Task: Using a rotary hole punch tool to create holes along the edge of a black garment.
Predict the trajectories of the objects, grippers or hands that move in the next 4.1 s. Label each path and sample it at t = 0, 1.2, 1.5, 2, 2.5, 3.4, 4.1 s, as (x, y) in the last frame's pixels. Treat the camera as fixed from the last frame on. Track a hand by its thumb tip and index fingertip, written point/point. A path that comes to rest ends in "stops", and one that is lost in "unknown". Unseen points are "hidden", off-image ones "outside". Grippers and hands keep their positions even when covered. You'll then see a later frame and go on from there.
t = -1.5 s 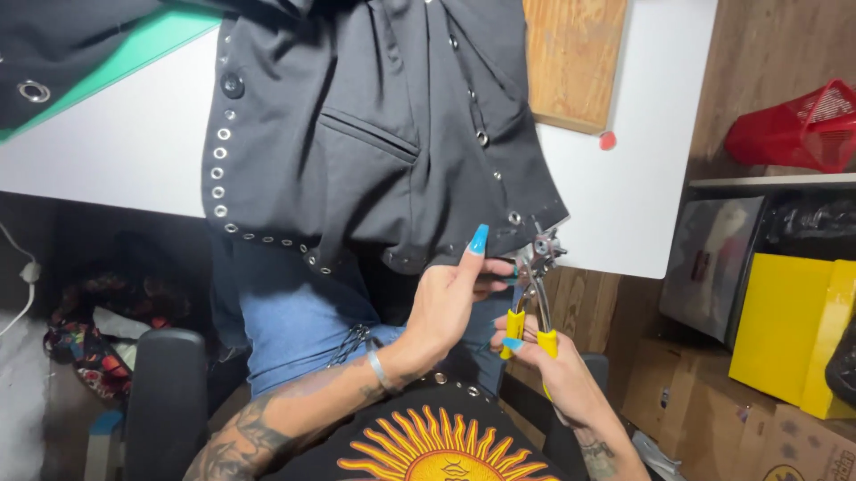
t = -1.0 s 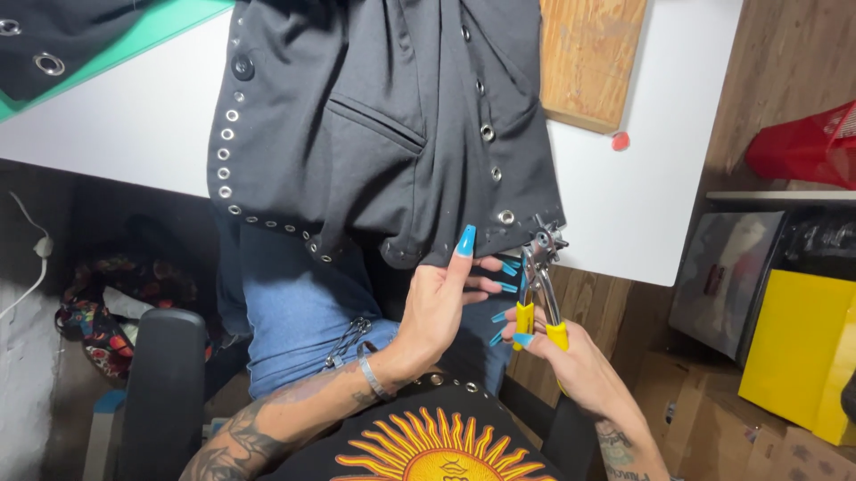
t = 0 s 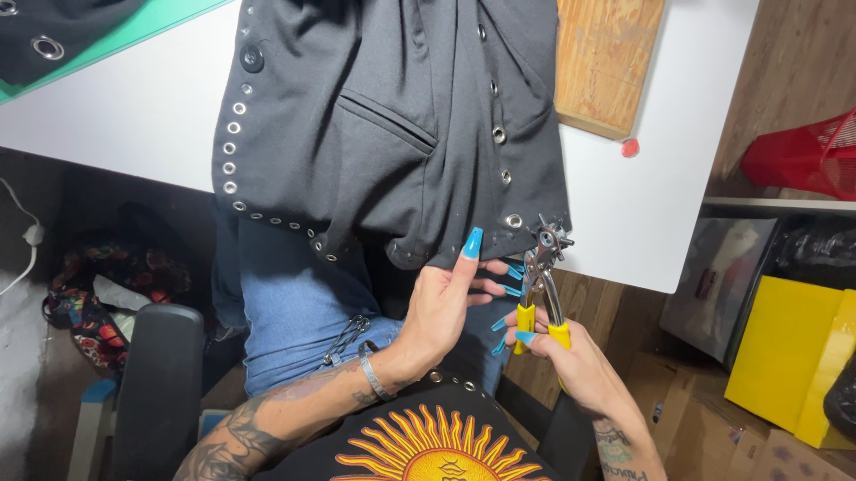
rotary hole punch pliers with yellow handles: (542, 285) (541, 285) (540, 285) (541, 286) (538, 286) (556, 298) (549, 289)
left hand: (473, 249)/(505, 274) (474, 247)/(507, 275) (474, 249)/(506, 274) (473, 248)/(506, 275) (568, 343)/(546, 320) (484, 240)/(523, 280) (473, 244)/(504, 282)
right hand: (530, 339)/(505, 331) (529, 335)/(508, 344) (529, 335)/(509, 344) (521, 330)/(528, 367) (518, 336)/(518, 351) (535, 340)/(508, 334) (538, 338)/(513, 340)

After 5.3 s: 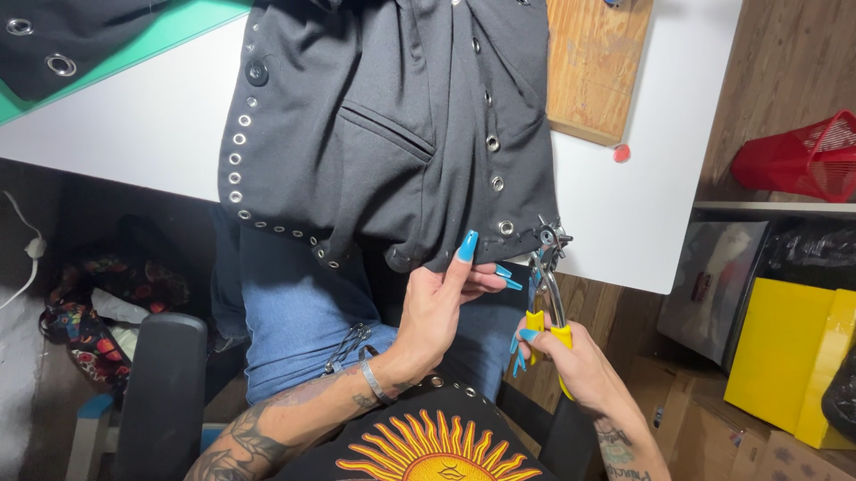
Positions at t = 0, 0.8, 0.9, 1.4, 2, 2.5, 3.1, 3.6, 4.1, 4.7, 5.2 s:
rotary hole punch pliers with yellow handles: (546, 287) (546, 287) (546, 288) (546, 288) (546, 288) (547, 286) (547, 286) (548, 292) (556, 290) (562, 295) (554, 286)
left hand: (466, 246)/(501, 282) (466, 248)/(501, 283) (466, 248)/(501, 283) (465, 249)/(501, 284) (466, 250)/(499, 280) (582, 324)/(551, 302) (573, 310)/(544, 307) (581, 316)/(538, 310) (497, 259)/(514, 284) (475, 247)/(512, 281) (455, 245)/(489, 280)
right hand: (531, 336)/(526, 356) (534, 337)/(512, 345) (534, 337)/(513, 345) (533, 338)/(518, 351) (527, 332)/(532, 366) (535, 338)/(519, 334) (523, 350)/(514, 343) (519, 351)/(516, 346) (525, 350)/(524, 350) (541, 351)/(511, 336) (536, 341)/(508, 331)

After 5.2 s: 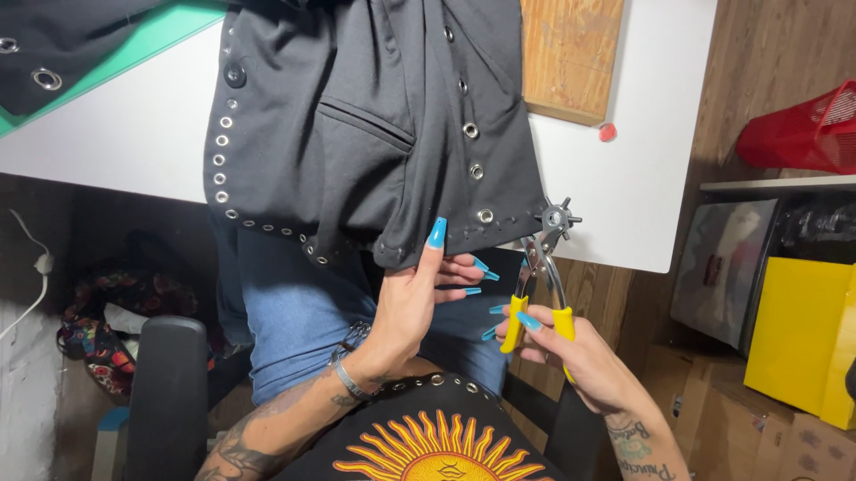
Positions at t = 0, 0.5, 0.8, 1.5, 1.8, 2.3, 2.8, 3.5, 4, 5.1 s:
left hand: (436, 232)/(475, 266) (436, 230)/(474, 264) (435, 231)/(474, 265) (434, 232)/(472, 265) (433, 231)/(472, 263) (434, 231)/(473, 264) (433, 231)/(472, 265) (437, 233)/(473, 266) (569, 327)/(541, 318) (454, 224)/(483, 259)
right hand: (526, 325)/(501, 318) (529, 323)/(500, 313) (528, 319)/(503, 323) (530, 324)/(511, 331) (527, 322)/(505, 332) (529, 324)/(511, 336) (529, 326)/(529, 349) (527, 325)/(538, 344) (513, 334)/(507, 338) (537, 332)/(515, 321)

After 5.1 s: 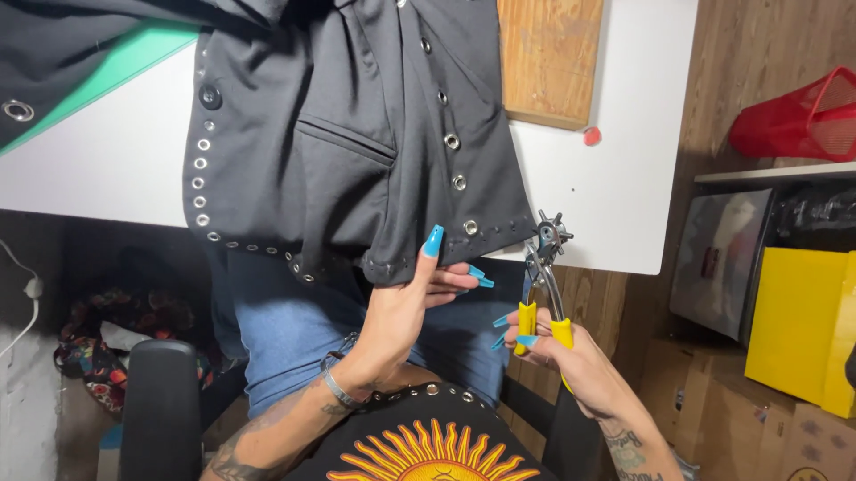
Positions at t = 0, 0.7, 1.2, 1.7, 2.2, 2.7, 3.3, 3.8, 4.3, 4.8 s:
left hand: (436, 238)/(469, 271) (429, 240)/(462, 269) (429, 242)/(462, 269) (427, 244)/(460, 273) (428, 243)/(460, 271) (427, 241)/(460, 271) (427, 243)/(460, 271) (429, 240)/(461, 271) (481, 293)/(499, 290) (563, 327)/(545, 322)
right hand: (528, 340)/(506, 328) (528, 338)/(503, 321) (523, 335)/(499, 321) (521, 335)/(497, 322) (521, 335)/(496, 323) (522, 333)/(498, 323) (520, 332)/(498, 323) (522, 332)/(503, 332) (510, 336)/(514, 345) (521, 361)/(515, 347)

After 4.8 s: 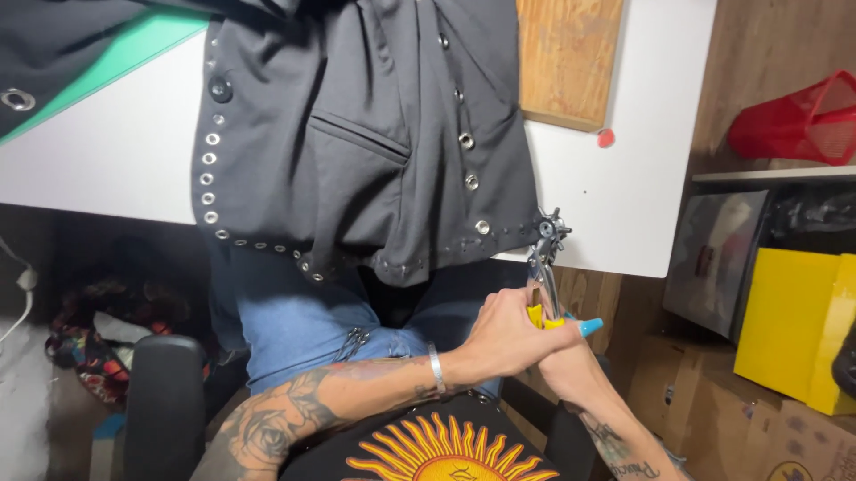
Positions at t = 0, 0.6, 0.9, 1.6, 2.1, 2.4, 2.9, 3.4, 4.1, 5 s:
rotary hole punch pliers with yellow handles: (543, 278) (555, 298) (592, 339) (642, 339) (656, 349) (718, 323) (684, 29) (686, 27) (745, 135) (697, 242)
left hand: (578, 331)/(557, 325) (576, 335)/(540, 312) (561, 367)/(567, 346) (573, 373)/(577, 375) (521, 340)/(525, 352) (503, 343)/(510, 355) (281, 326)/(314, 317) (311, 237)/(338, 239) (353, 296)/(376, 290) (347, 329)/(375, 318)
right hand: (527, 361)/(521, 347) (533, 367)/(519, 329) (561, 412)/(522, 378) (637, 344)/(589, 372) (641, 356)/(593, 380) (703, 325)/(648, 336) (725, 36)/(723, 68) (708, 35)/(721, 63) (781, 170)/(740, 179) (737, 270)/(709, 253)

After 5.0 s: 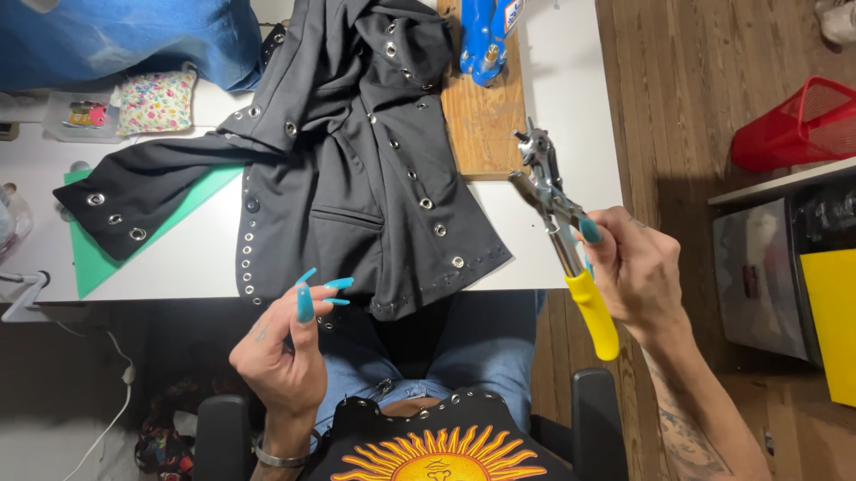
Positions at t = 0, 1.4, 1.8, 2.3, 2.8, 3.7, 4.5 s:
rotary hole punch pliers with yellow handles: (567, 227) (543, 273) (548, 267) (545, 263) (616, 73) (563, 73) (563, 73)
black blazer with metal eyelets: (356, 158) (356, 158) (356, 158) (356, 158) (346, 158) (307, 145) (405, 168)
left hand: (302, 301)/(330, 305) (311, 292)/(339, 298) (312, 286)/(340, 292) (310, 275)/(337, 283) (358, 279)/(335, 227) (326, 108)/(293, 37) outside
right hand: (590, 239)/(589, 235) (539, 281)/(580, 260) (543, 271)/(586, 255) (557, 266)/(593, 256) (632, 72)/(637, 86) (567, 72)/(579, 47) (435, 254)/(463, 207)

